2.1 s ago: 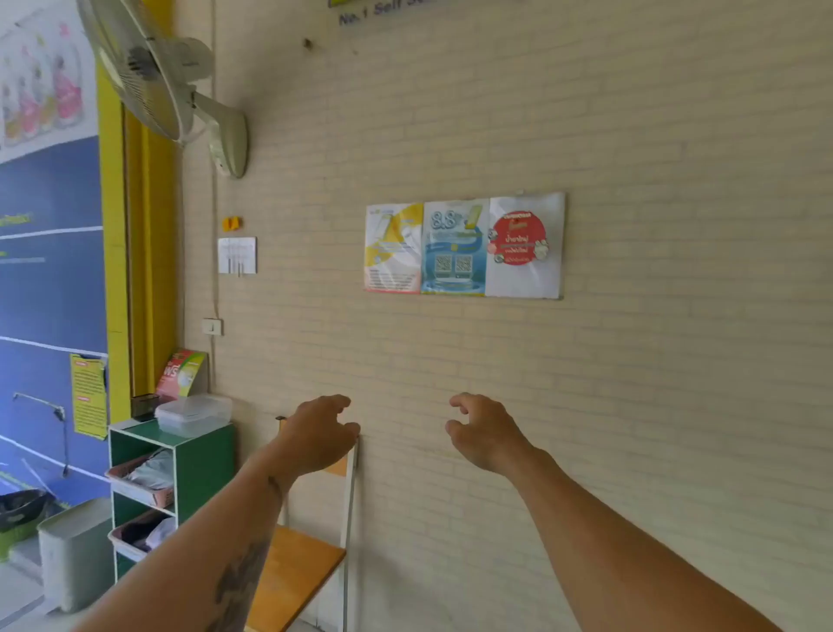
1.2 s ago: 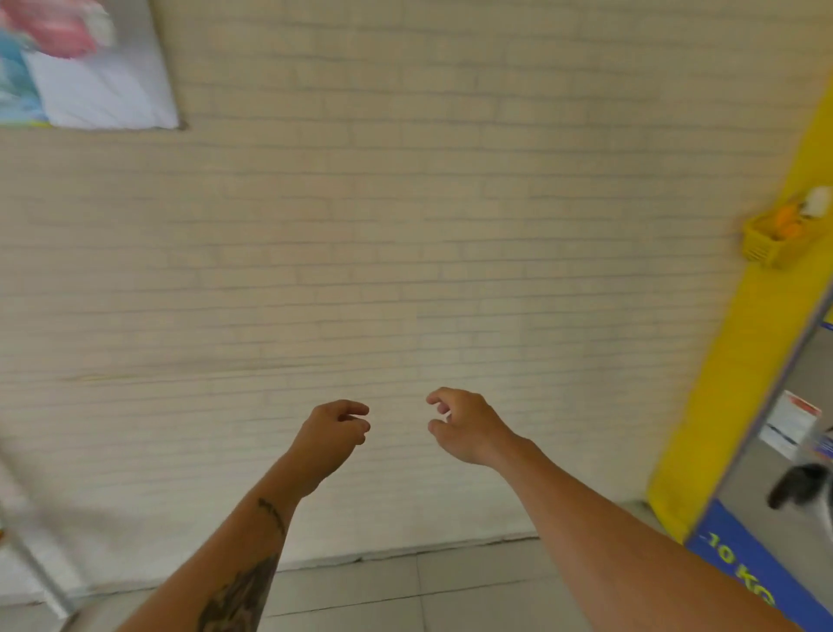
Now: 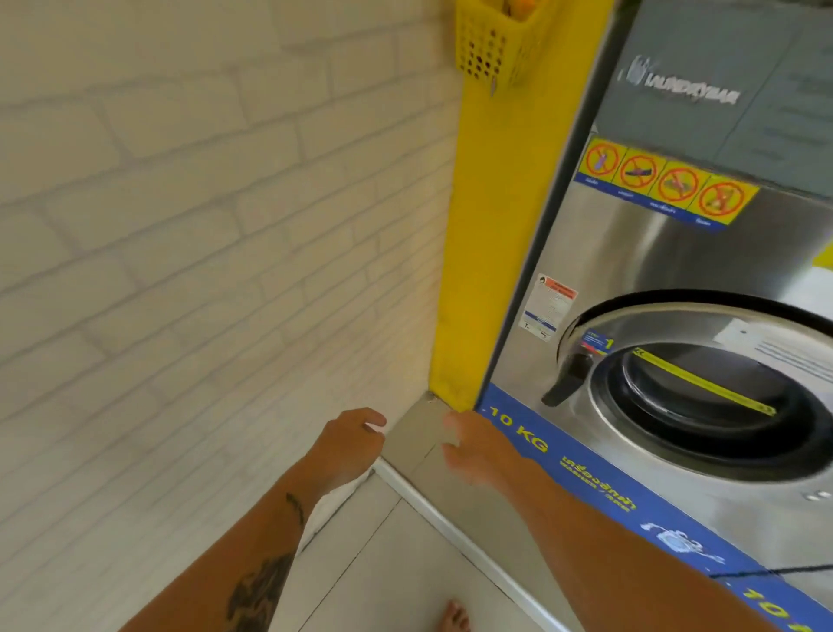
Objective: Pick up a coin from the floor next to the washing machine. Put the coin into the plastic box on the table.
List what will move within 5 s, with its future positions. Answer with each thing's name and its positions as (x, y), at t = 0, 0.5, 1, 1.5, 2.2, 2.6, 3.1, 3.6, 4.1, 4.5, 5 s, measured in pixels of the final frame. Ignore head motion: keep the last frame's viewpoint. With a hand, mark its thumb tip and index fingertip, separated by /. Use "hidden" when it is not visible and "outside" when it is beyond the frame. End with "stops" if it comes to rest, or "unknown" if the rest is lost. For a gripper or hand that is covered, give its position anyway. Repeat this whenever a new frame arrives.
small bunch of metal keys: (428, 396) (428, 396) (428, 396) (420, 404) (408, 415) (401, 384) (380, 359) (167, 573) hidden hidden hidden
left hand: (375, 434)/(390, 423) (413, 422)/(419, 408) (426, 424)/(437, 401) (426, 419)/(433, 408) (410, 418)/(417, 411) (402, 395)/(412, 386) (381, 369)/(398, 355) (123, 629)/(176, 571) unknown
right hand: (447, 440)/(447, 417) (442, 439)/(447, 422) (445, 435)/(450, 416) (443, 439)/(451, 420) (448, 440)/(450, 428) (437, 403)/(441, 384) (454, 366)/(449, 334) (336, 459)/(318, 397) unknown

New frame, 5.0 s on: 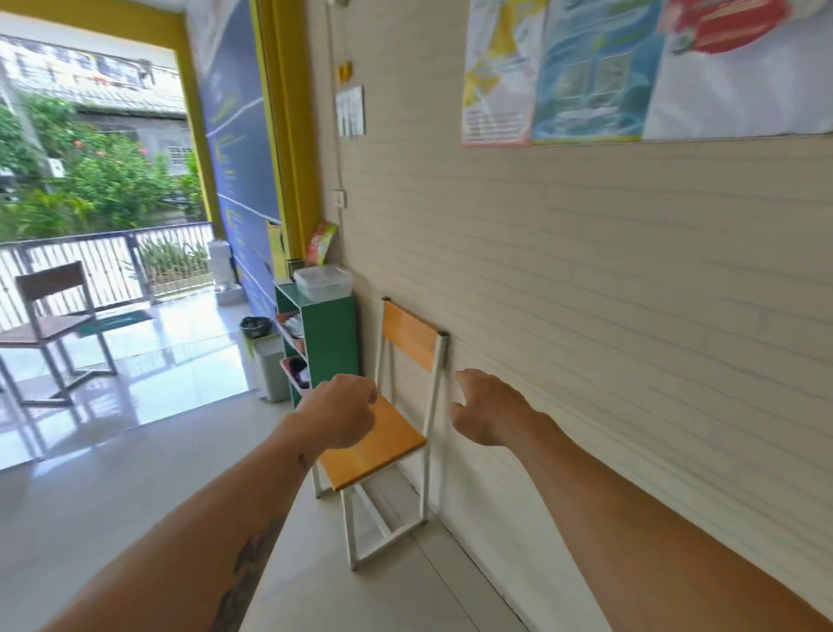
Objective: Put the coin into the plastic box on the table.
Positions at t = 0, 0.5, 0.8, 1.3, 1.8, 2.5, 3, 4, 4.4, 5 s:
small bunch of metal keys: hidden hidden hidden hidden hidden (276, 261) (289, 276) hidden hidden hidden
left hand: (354, 401)/(375, 394) (243, 317)/(256, 316) (192, 294)/(208, 296) (202, 265)/(215, 267) (226, 257)/(234, 260) (275, 265)/(284, 266) (290, 281)/(298, 282) (295, 278)/(301, 277) stops
right hand: (449, 396)/(454, 372) (320, 316)/(328, 300) (267, 295)/(279, 282) (257, 263)/(267, 257) (262, 258)/(273, 253) (291, 267)/(301, 265) (293, 274)/(304, 266) (295, 278)/(310, 270) (293, 277)/(308, 272) (293, 271)/(307, 269)

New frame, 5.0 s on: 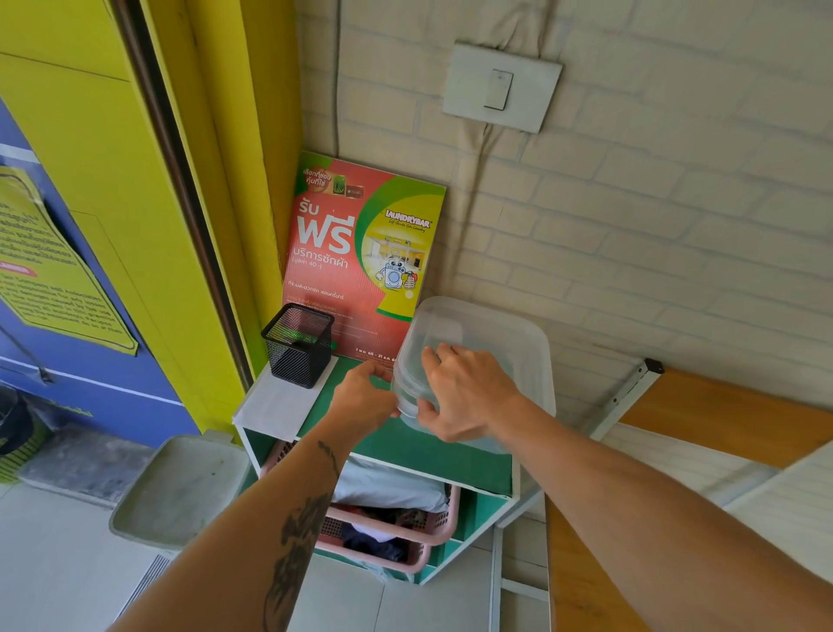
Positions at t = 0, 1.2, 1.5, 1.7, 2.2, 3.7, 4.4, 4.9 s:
translucent plastic box lid: (475, 365) (472, 365) (476, 366) (478, 364) (486, 360) (637, 573) (628, 583) (623, 576)
left hand: (394, 414)/(394, 386) (422, 355)/(407, 325) (439, 363)/(420, 320) (442, 363)/(421, 319) (448, 360)/(427, 315) (616, 569)/(598, 527) (593, 576)/(586, 543) (613, 534)/(620, 522)
right hand: (424, 403)/(436, 366) (516, 381)/(545, 349) (512, 382)/(540, 350) (514, 376)/(542, 347) (529, 377)/(555, 346) (667, 595)/(677, 568) (646, 596)/(655, 570) (677, 552)/(668, 522)

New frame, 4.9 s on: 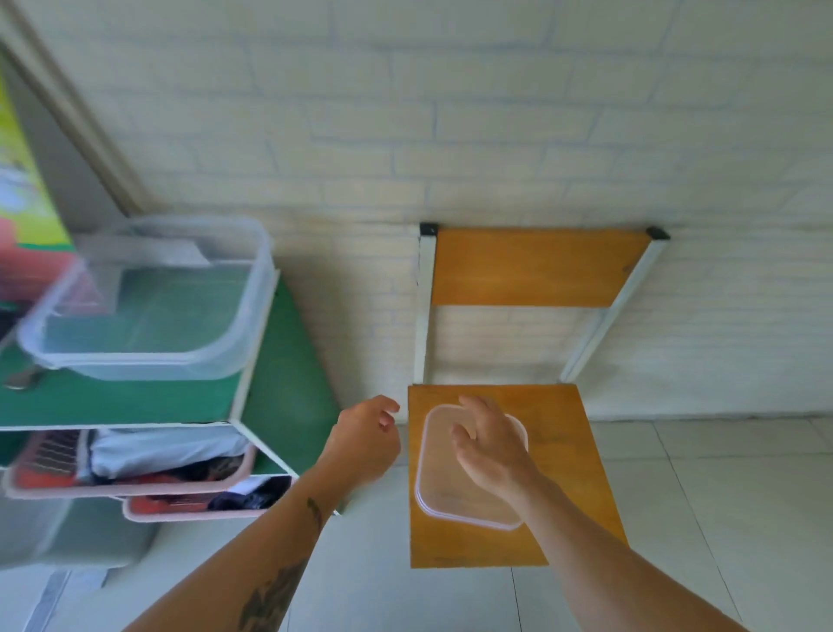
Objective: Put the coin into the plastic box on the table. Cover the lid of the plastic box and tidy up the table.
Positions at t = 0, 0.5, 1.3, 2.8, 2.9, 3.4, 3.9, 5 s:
small bunch of metal keys: (22, 378) (22, 378) hidden (113, 248) (135, 255) (192, 311) (201, 333) (201, 333)
left hand: (381, 425)/(401, 409) (174, 365)/(209, 344) outside/(17, 321) (92, 250)/(118, 236) (113, 261)/(141, 249) (158, 302)/(189, 285) (86, 280)/(133, 270) (395, 423)/(424, 424)
right hand: (455, 423)/(459, 394) (282, 350)/(298, 307) (199, 296)/(226, 258) (229, 319)/(244, 257) (230, 321)/(246, 255) (226, 321)/(248, 255) (213, 310)/(233, 257) (492, 446)/(494, 402)

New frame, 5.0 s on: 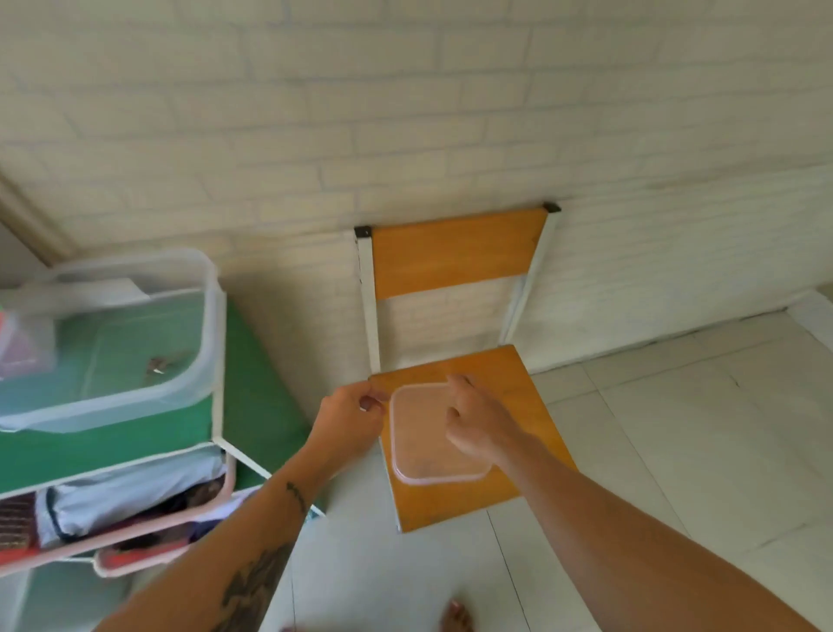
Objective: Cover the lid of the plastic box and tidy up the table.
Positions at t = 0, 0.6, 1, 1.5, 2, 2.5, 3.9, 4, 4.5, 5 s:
translucent plastic box lid: (439, 431) (438, 428) (439, 431) (440, 416) (434, 327) (257, 243) (92, 327) (94, 326) (105, 324) (110, 326)
left hand: (368, 405)/(393, 401) (407, 437)/(400, 407) (411, 451)/(403, 424) (407, 421)/(400, 393) (372, 334)/(361, 292) (127, 249)/(114, 196) outside/(1, 309) (1, 335)/(7, 293) (55, 314)/(48, 267) (70, 323)/(61, 275)
right hand: (452, 406)/(447, 370) (467, 433)/(468, 407) (465, 442)/(471, 419) (474, 426)/(484, 404) (492, 337)/(496, 306) (335, 237)/(343, 189) (145, 319)/(167, 286) (145, 312)/(166, 274) (123, 302)/(158, 251) (131, 312)/(165, 260)

